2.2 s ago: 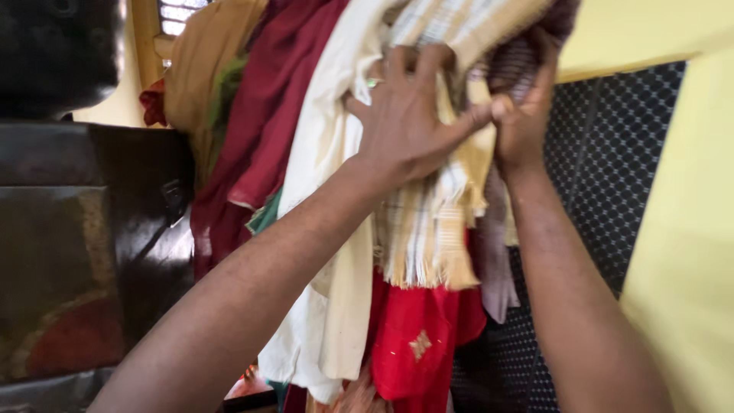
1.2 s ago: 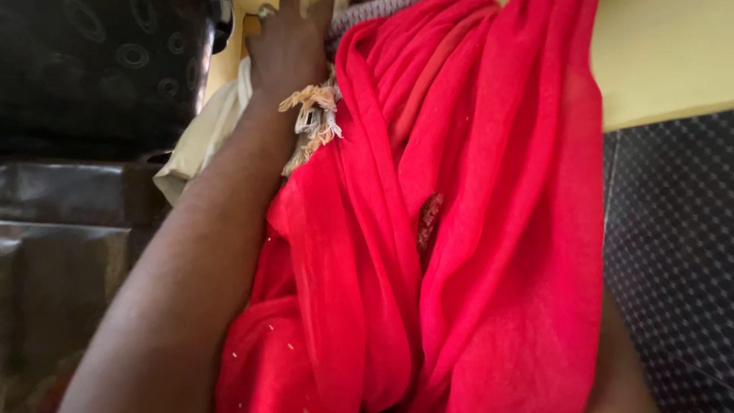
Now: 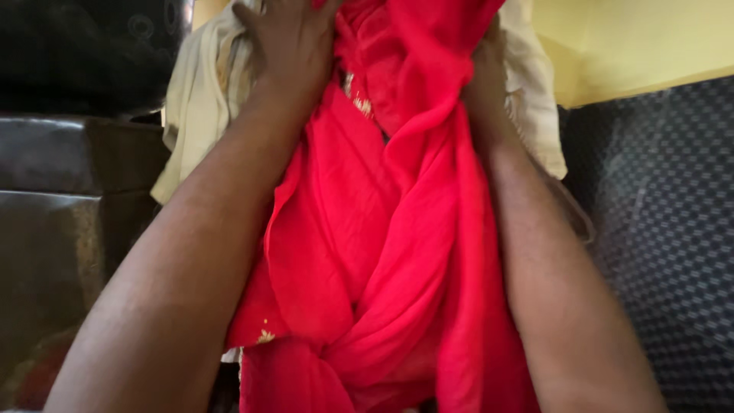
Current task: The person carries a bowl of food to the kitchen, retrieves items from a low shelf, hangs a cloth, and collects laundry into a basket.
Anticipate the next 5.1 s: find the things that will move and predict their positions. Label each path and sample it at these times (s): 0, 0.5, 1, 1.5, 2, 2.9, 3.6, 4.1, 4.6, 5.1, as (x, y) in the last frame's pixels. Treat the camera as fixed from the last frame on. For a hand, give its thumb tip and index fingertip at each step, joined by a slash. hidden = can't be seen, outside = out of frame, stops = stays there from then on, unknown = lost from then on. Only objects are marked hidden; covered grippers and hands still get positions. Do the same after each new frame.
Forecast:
long red saree: (384, 218) (406, 278) (366, 328) (310, 336) (326, 301) (328, 361) (347, 409) stops
beige checked fringed shawl: (239, 75) hidden hidden hidden (262, 226) hidden hidden hidden hidden hidden
left hand: (315, 28)/outside (345, 150)/(360, 127) unknown
right hand: (435, 63)/(466, 6) (419, 188)/(436, 152) (416, 321)/(422, 284) outside outside/(485, 391) outside outside outside outside outside

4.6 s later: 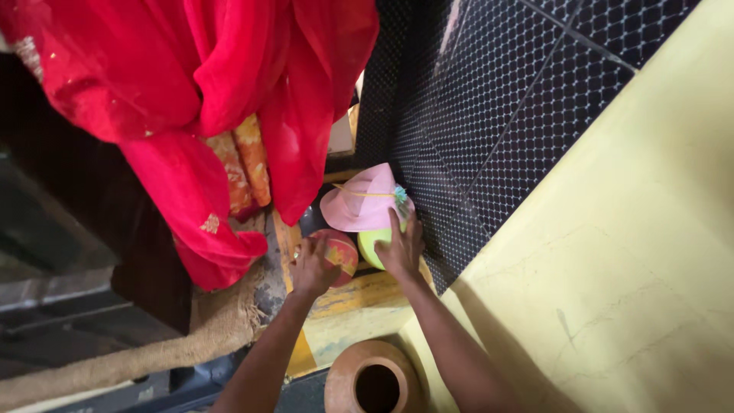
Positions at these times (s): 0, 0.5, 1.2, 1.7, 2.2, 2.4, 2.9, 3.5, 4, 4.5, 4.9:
pink sun hat: (365, 201) (367, 159) (368, 191) (361, 192) (402, 117) (409, 170) (435, 328) outside outside outside outside
pink patterned ball: (333, 257) (293, 239) (316, 254) (338, 243) (335, 243) (335, 243) (331, 241) (331, 241) (331, 241) hidden hidden
lime green ball: (382, 242) (368, 228) (378, 243) (388, 236) (388, 236) (388, 236) (388, 236) (388, 236) (388, 236) hidden hidden
left hand: (339, 270)/(326, 235) (294, 256)/(265, 223) (315, 262)/(300, 226) (337, 255)/(321, 218) (327, 252)/(318, 221) (328, 250)/(319, 219) (341, 352)/(331, 338) outside outside outside outside
right hand: (377, 243)/(391, 209) (386, 179)/(390, 171) (383, 234)/(415, 219) (377, 220)/(381, 207) (440, 161)/(438, 161) (477, 199)/(480, 193) (536, 391)/(535, 369) outside outside outside outside

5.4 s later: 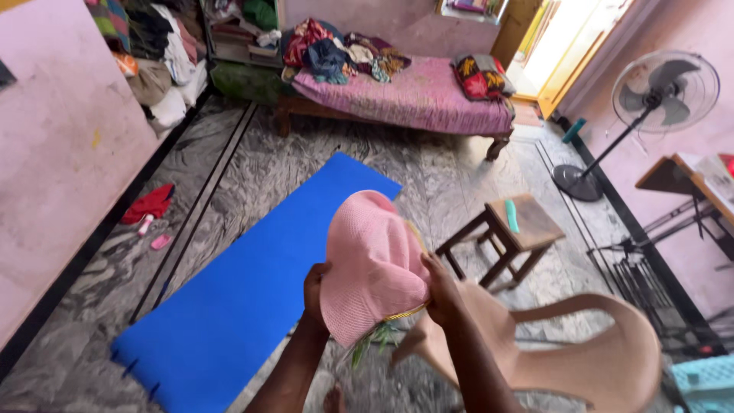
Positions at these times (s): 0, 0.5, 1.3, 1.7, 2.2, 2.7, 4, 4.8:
pink sun hat: (372, 266) (296, 210) (137, 166) (81, 144) outside outside (303, 169) (425, 82)
left hand: (332, 267)/(363, 259) (301, 187)/(326, 178) (129, 154)/(145, 141) (59, 144)/(68, 131) outside outside (341, 75)/(339, 64) (444, 56)/(443, 45)
right hand: (425, 255)/(416, 250) (306, 198)/(318, 158) (157, 159)/(150, 97) (84, 138)/(49, 97) outside outside (226, 227)/(236, 260) (438, 90)/(450, 89)

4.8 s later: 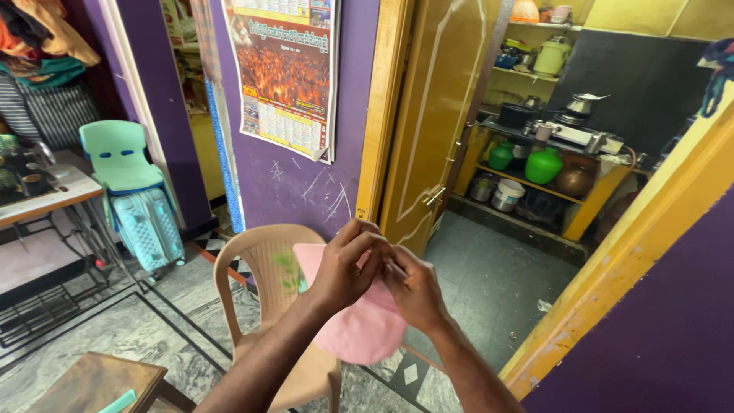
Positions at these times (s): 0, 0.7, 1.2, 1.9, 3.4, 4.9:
pink sun hat: (358, 315) (432, 330) (484, 343) (451, 334) (297, 166) (276, 23)
left hand: (381, 252)/(386, 246) (400, 250)/(404, 244) (479, 273)/(487, 247) (431, 260)/(427, 255) (290, 127)/(290, 124) outside
right hand: (383, 265)/(379, 251) (462, 273)/(461, 267) (519, 281)/(517, 277) (488, 270)/(485, 267) (310, 134)/(314, 129) outside

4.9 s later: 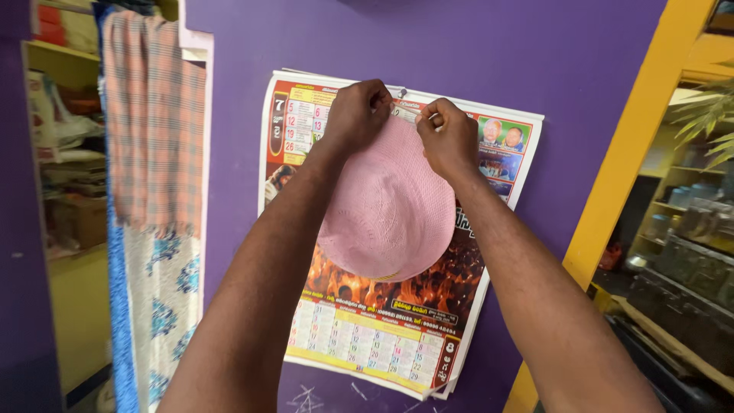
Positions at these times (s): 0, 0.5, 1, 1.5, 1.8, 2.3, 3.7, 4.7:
pink sun hat: (387, 201) (390, 196) (389, 194) (398, 184) (410, 199) hidden hidden hidden
left hand: (387, 104)/(385, 103) (386, 94)/(382, 94) (374, 118)/(376, 106) (348, 148)/(354, 128) (387, 336)/(390, 311) outside unknown
right hand: (419, 118)/(424, 120) (419, 108)/(426, 114) (417, 143)/(427, 115) (464, 226)/(475, 194) outside outside unknown

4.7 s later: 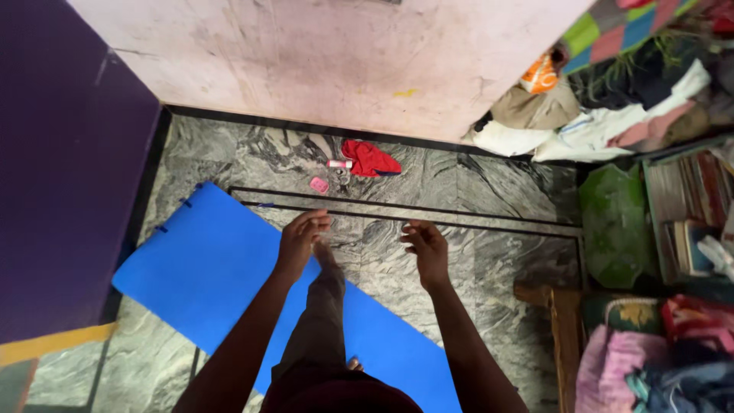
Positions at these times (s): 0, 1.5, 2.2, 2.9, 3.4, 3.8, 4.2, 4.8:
small red drawstring garment: (369, 158) (369, 158) (340, 221) (363, 166) (444, 187) (473, 293) (507, 404) outside
left hand: (315, 219)/(323, 213) (320, 170)/(325, 174) (320, 193)/(317, 199) (341, 131)/(339, 123) (427, 137)/(440, 141) (504, 267)/(518, 271) outside outside
right hand: (413, 230)/(411, 225) (359, 165)/(364, 157) (339, 179)/(328, 185) (365, 111)/(359, 106) (476, 149)/(479, 142) (491, 322)/(532, 327) outside outside

